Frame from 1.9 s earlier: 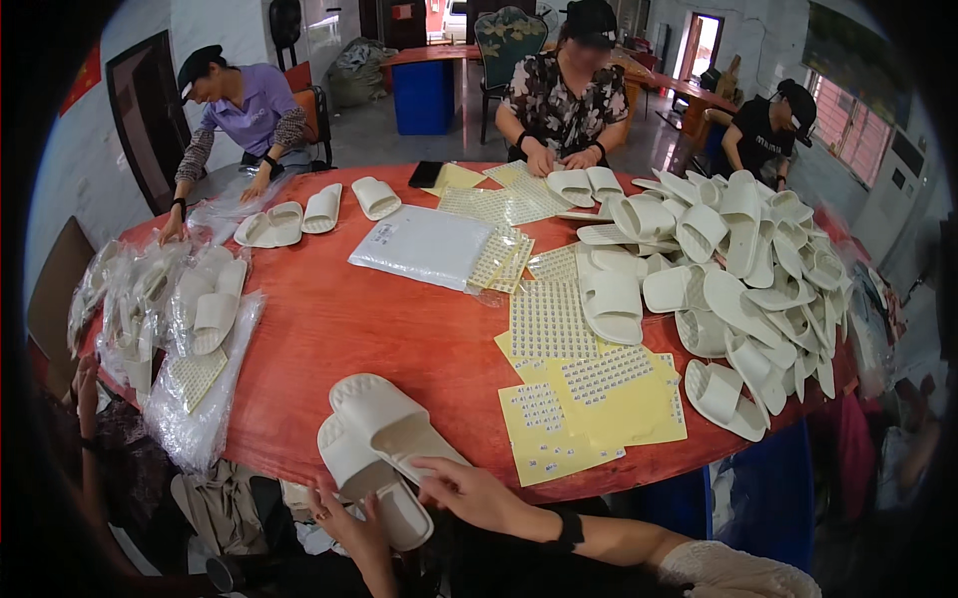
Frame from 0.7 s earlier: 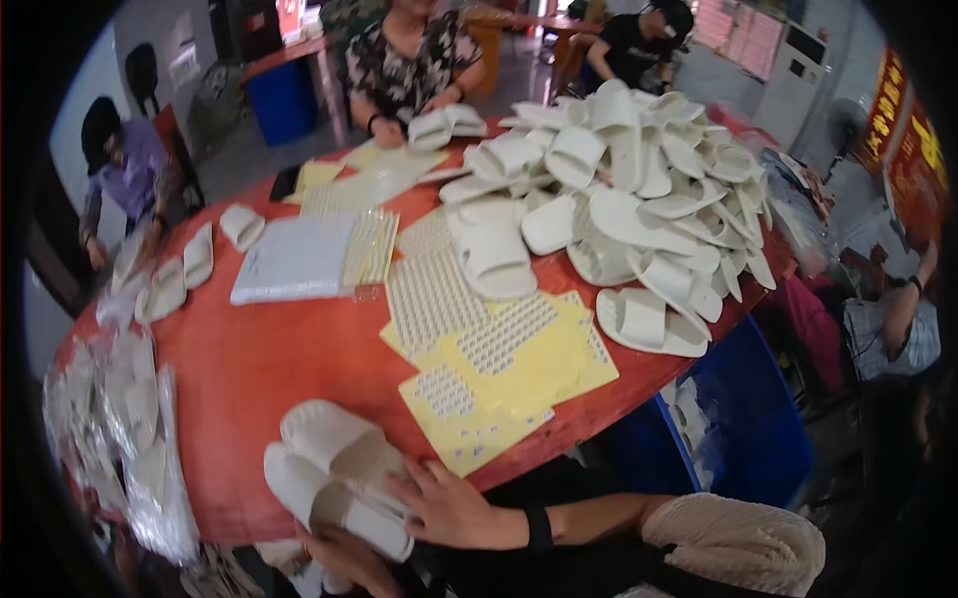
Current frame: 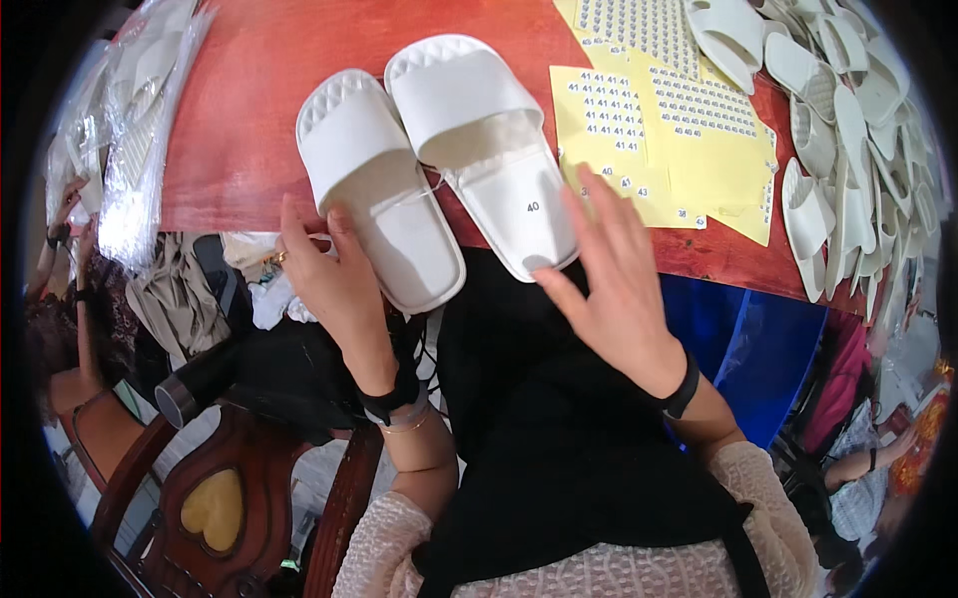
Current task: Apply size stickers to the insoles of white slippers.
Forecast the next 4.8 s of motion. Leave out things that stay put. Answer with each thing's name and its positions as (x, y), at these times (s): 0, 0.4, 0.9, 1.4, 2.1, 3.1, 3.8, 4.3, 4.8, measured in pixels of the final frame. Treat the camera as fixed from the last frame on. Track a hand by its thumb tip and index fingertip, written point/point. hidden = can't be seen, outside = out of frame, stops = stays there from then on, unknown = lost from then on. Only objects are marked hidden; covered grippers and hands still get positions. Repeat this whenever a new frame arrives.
small round size sticker: hidden (585, 191) (585, 191) (585, 191) (585, 191) hidden (637, 191) (552, 191) (506, 206)
left hand: (338, 209)/(292, 200) (376, 241)/(319, 224) (476, 301)/(461, 268) (593, 287)/(592, 219) (572, 274)/(568, 215) (585, 272)/(566, 219) (598, 283)/(593, 223) (543, 267)/(522, 224) (529, 264)/(507, 215)
right hand: (541, 278)/(570, 189) (494, 272)/(531, 194) (572, 322)/(573, 307) (576, 333)/(585, 333) (610, 197)/(610, 186) (580, 205)/(585, 186) (639, 189)/(637, 191) (568, 196)/(570, 185) (522, 206)/(527, 193)

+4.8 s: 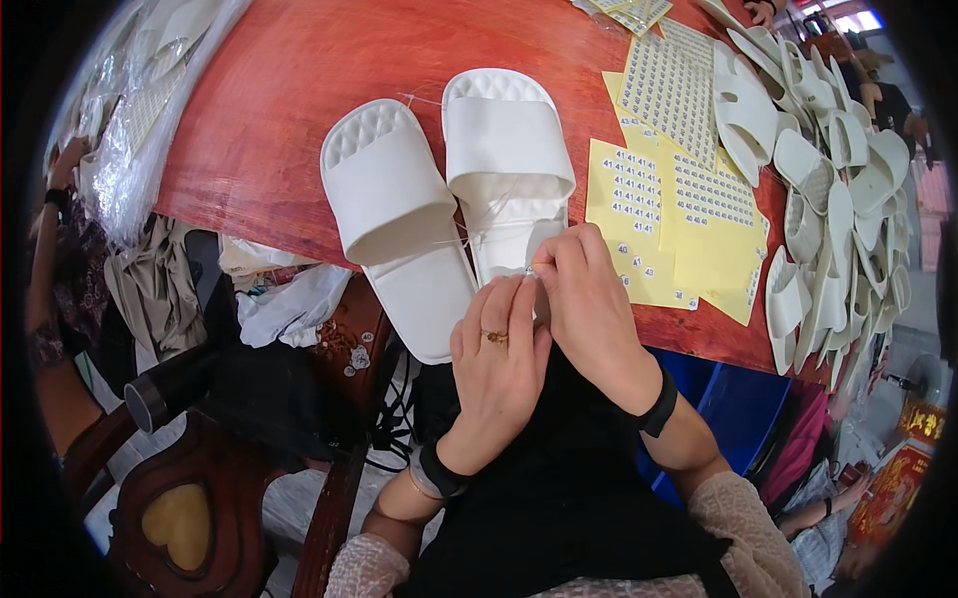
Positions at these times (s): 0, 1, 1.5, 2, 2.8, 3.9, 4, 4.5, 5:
pair of white slippers: (454, 217) (452, 214) (449, 212) (439, 200) (435, 189) (639, 198) (735, 224) (925, 286) hidden
left hand: (538, 328)/(529, 281) (539, 326)/(526, 280) (539, 321)/(524, 279) (535, 327)/(509, 266) (439, 307)/(401, 267) (604, 360)/(596, 345) (606, 341)/(599, 330) (582, 276)/(572, 261) (707, 438)/(707, 431)
right hand: (541, 273)/(549, 262) (540, 258)/(551, 246) (535, 254)/(546, 248) (547, 268)/(547, 260) (499, 297)/(540, 246) (697, 338)/(657, 295) (756, 350)/(738, 314) (918, 290)/(911, 282) (760, 306)/(732, 291)

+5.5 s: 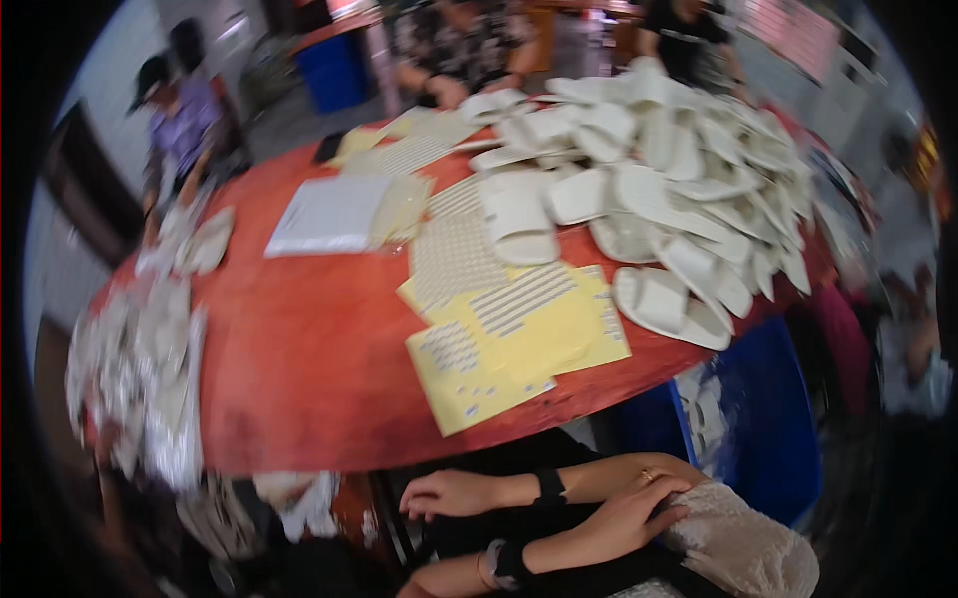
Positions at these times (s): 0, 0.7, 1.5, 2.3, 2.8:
left hand: (682, 514)/(685, 486) (509, 562)/(529, 547) outside (377, 458)/(377, 445) (379, 461)/(384, 446)
right hand: (410, 506)/(407, 508) (441, 549)/(432, 548) (623, 596)/(608, 597) (686, 569)/(687, 546) (705, 521)/(696, 500)

